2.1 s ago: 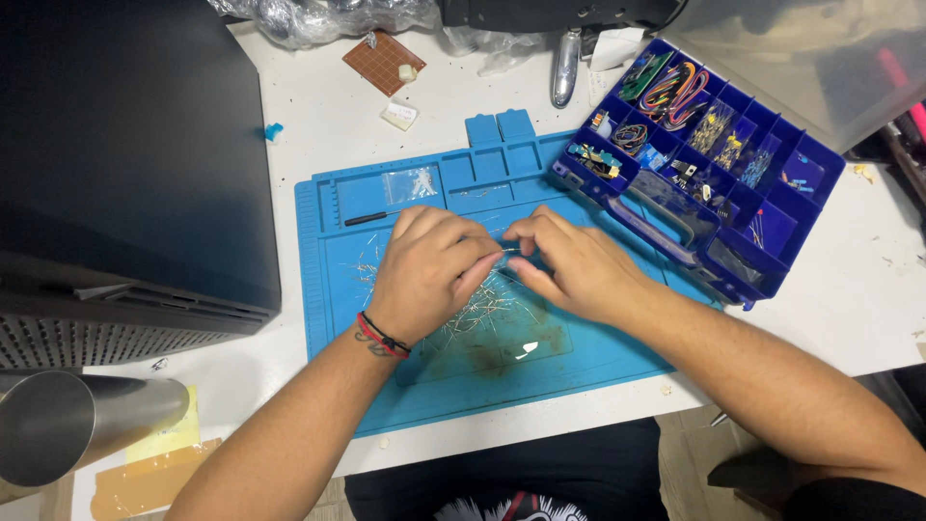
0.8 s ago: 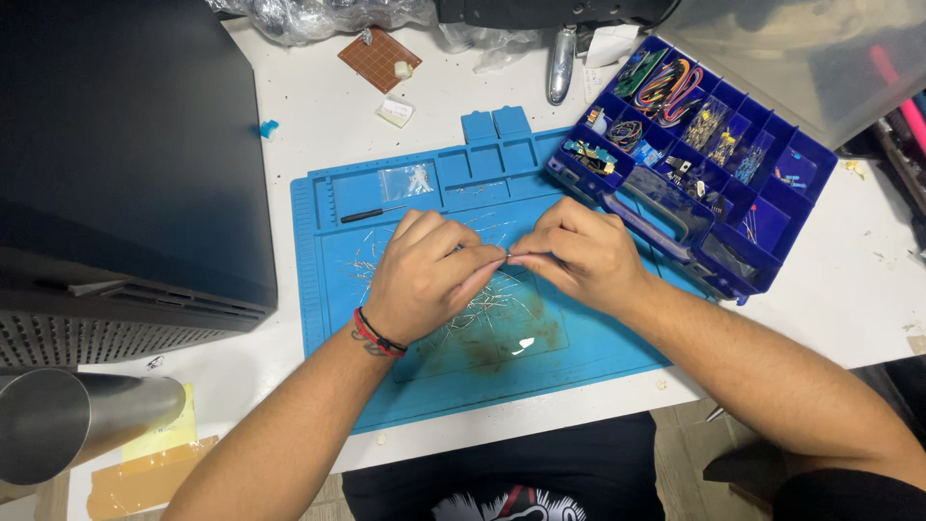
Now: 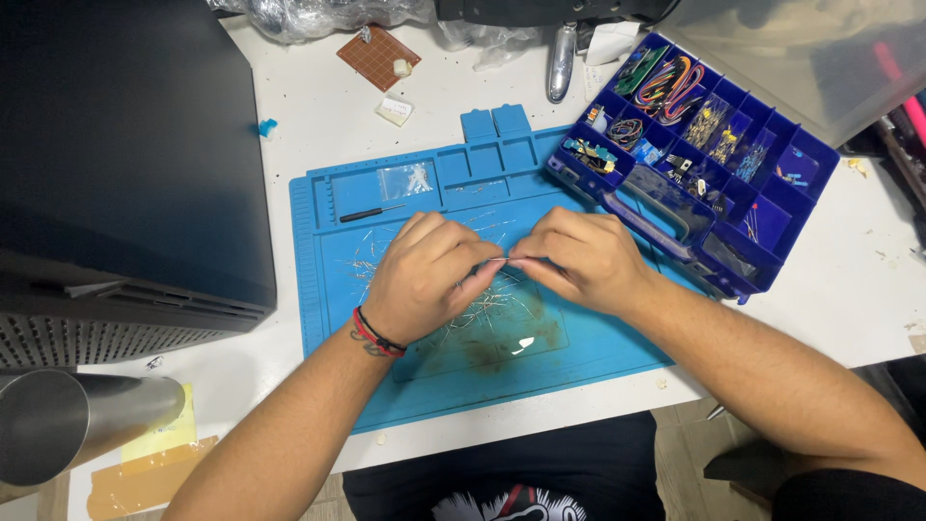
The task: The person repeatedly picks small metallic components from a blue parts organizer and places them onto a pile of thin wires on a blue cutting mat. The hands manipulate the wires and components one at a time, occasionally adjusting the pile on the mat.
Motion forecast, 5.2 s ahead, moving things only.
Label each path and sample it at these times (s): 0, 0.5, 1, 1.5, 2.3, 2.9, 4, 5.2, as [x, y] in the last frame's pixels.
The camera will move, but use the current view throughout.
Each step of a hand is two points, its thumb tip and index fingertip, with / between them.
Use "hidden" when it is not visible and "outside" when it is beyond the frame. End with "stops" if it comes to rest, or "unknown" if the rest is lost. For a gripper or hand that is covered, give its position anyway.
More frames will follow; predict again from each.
left hand: [495, 258]/[496, 255] [500, 264]/[497, 265] [497, 263]/[497, 259] [498, 262]/[497, 259] [506, 272]/[497, 242] [497, 257]/[496, 247] [482, 251]/[495, 229] [498, 259]/[496, 258]
right hand: [513, 256]/[514, 255] [513, 260]/[515, 258] [512, 253]/[517, 252] [514, 255]/[519, 255] [741, 113]/[726, 128] [800, 64]/[837, 2] [511, 249]/[529, 247] [515, 252]/[518, 249]

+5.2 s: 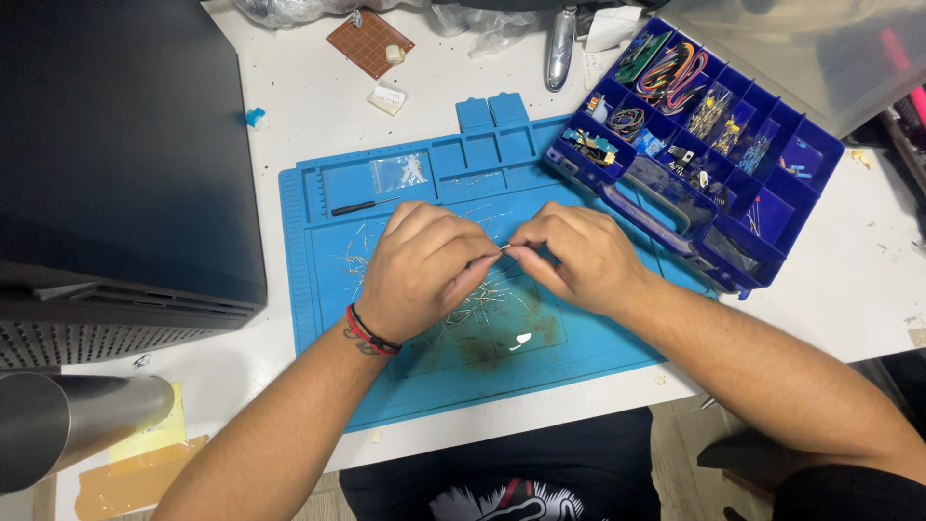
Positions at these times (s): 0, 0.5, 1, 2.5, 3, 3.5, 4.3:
left hand: [496, 253]/[494, 252] [498, 255]/[501, 255] [497, 258]/[500, 257] [498, 257]/[501, 259] [499, 259]/[503, 260] [496, 252]/[497, 243] [463, 235]/[484, 224]
right hand: [512, 246]/[516, 242] [510, 254]/[513, 252] [513, 255]/[513, 253] [520, 257]/[517, 256] [512, 260]/[511, 259] [601, 204]/[595, 209] [762, 84]/[759, 69]

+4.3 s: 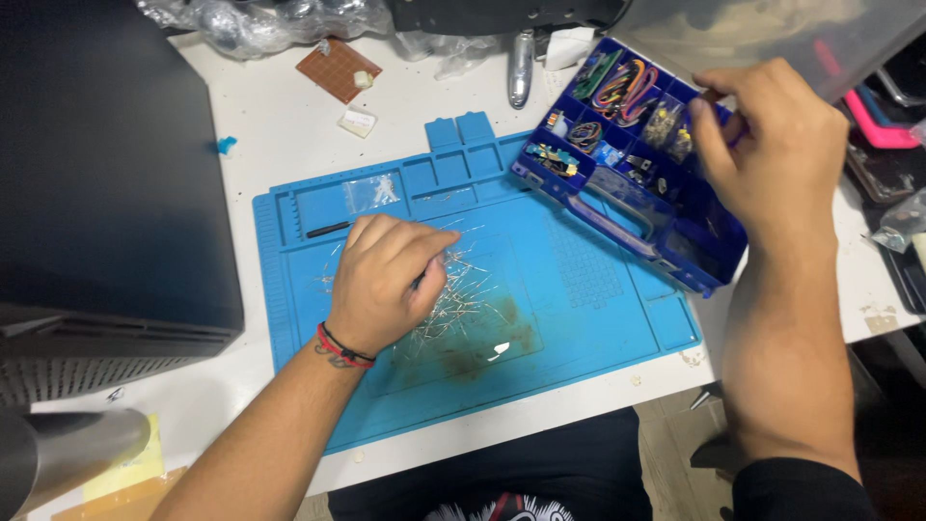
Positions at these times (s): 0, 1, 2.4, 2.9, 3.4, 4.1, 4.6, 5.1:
left hand: [434, 253]/[453, 240] [452, 270]/[456, 253] [452, 268]/[443, 287] [449, 266]/[443, 281] [448, 261]/[447, 274] [456, 264]/[456, 273] [459, 268]/[457, 277] [460, 274]/[457, 279]
right hand: [702, 100]/[698, 86] [470, 262]/[488, 258] [900, 97]/[895, 97] [848, 53]/outside [804, 70]/[881, 6] [749, 77]/[813, 45] [731, 84]/[755, 50] [716, 91]/[725, 62]

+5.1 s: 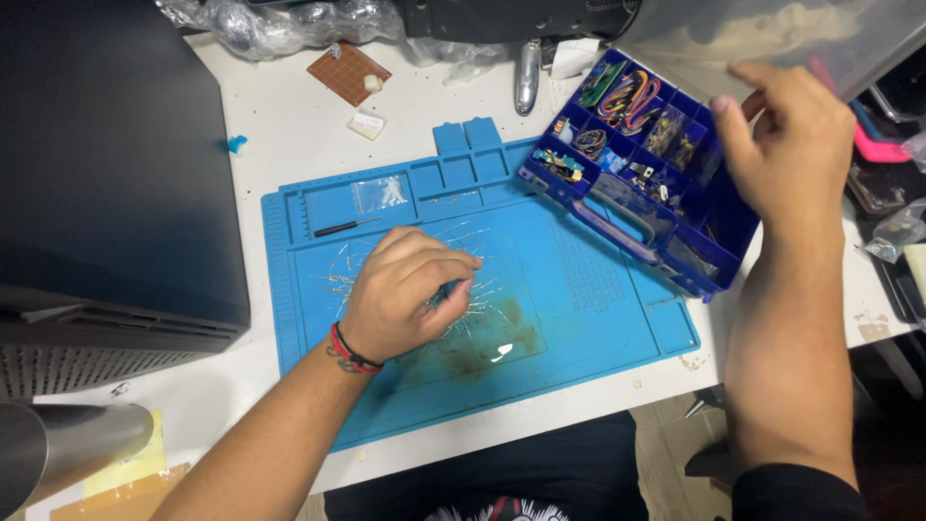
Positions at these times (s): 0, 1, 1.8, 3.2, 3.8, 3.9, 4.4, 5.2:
left hand: [470, 273]/[467, 277] [482, 279]/[487, 282] [478, 277]/[475, 267] [471, 273]/[470, 267] [445, 257]/[460, 246] [420, 258]/[459, 238] [439, 262]/[455, 251] [472, 267]/[479, 263]
right hand: [718, 102]/[728, 74] [503, 259]/[507, 270] [708, 109]/[696, 82] [684, 124]/[661, 137] [749, 108]/[746, 73] [757, 126]/[825, 76] [483, 268]/[490, 259] [483, 263]/[485, 259]

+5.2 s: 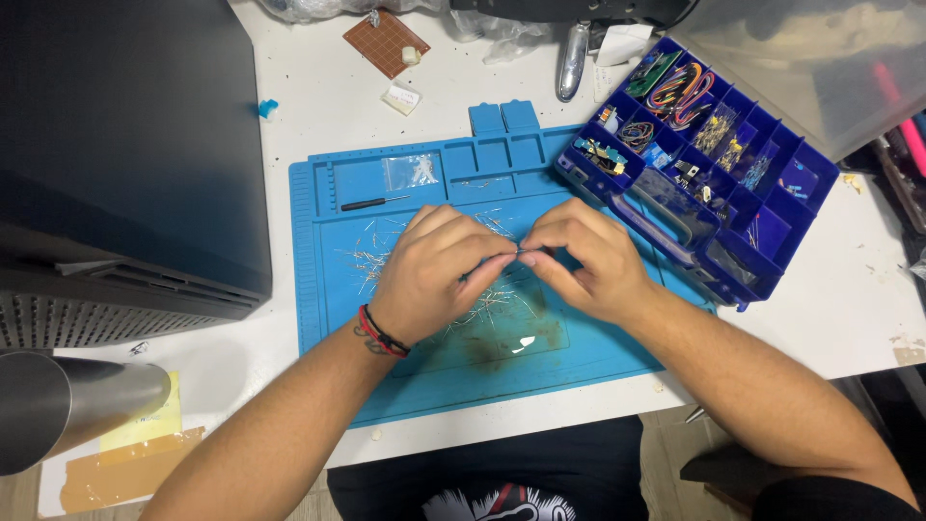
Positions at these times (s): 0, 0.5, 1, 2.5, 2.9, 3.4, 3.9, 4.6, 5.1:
left hand: [508, 253]/[515, 249] [499, 244]/[500, 246] [502, 247]/[502, 249] [507, 250]/[509, 246] [507, 246]/[514, 239] [517, 257]/[519, 247] [516, 259]/[521, 257] [520, 272]/[524, 267] [517, 266]/[522, 260]
right hand: [519, 250]/[521, 245] [513, 254]/[521, 241] [528, 244]/[527, 245] [525, 255]/[539, 233] [511, 261]/[522, 243] [526, 249]/[533, 251] [524, 256]/[527, 256] stops

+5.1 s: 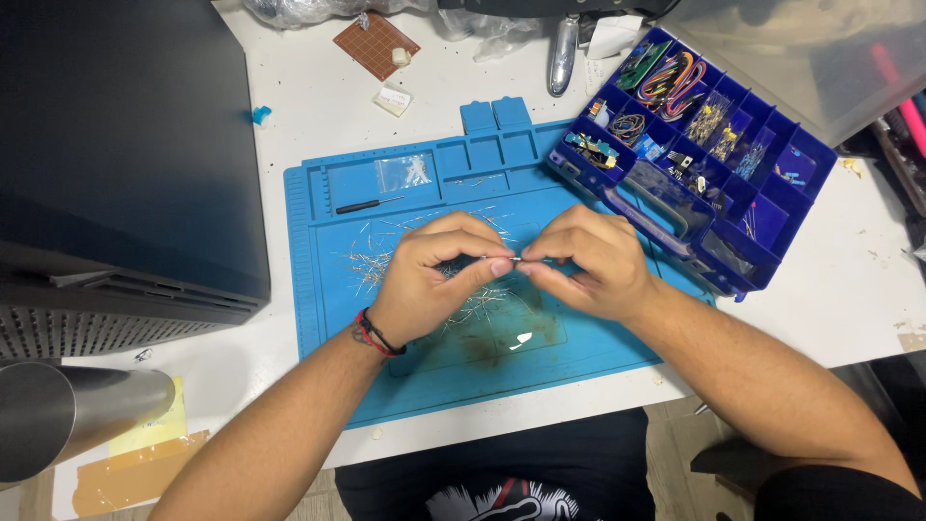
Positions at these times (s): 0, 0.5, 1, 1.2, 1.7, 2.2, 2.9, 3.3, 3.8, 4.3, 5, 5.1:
small resistor with wire leads: [517, 259] [513, 258] [667, 150] [720, 113] hidden hidden hidden hidden hidden hidden hidden hidden
left hand: [509, 263]/[513, 257] [506, 259]/[508, 256] [497, 252]/[502, 236] [488, 244]/[500, 242] [491, 253]/[500, 260] [463, 223]/[474, 231] [460, 251]/[475, 246] [463, 252]/[481, 239] [463, 246]/[474, 240] [461, 247]/[472, 243] [491, 240]/[495, 233] [496, 246]/[499, 234]
right hand: [516, 261]/[522, 255] [516, 253]/[517, 253] [709, 124]/[685, 136] [743, 109]/[735, 105] [621, 185]/[700, 156] [556, 201]/[574, 148] [520, 215]/[526, 179] [545, 235]/[527, 244] [492, 262]/[497, 246] [500, 253]/[501, 243] [511, 234]/[505, 234] [509, 234]/[504, 234]

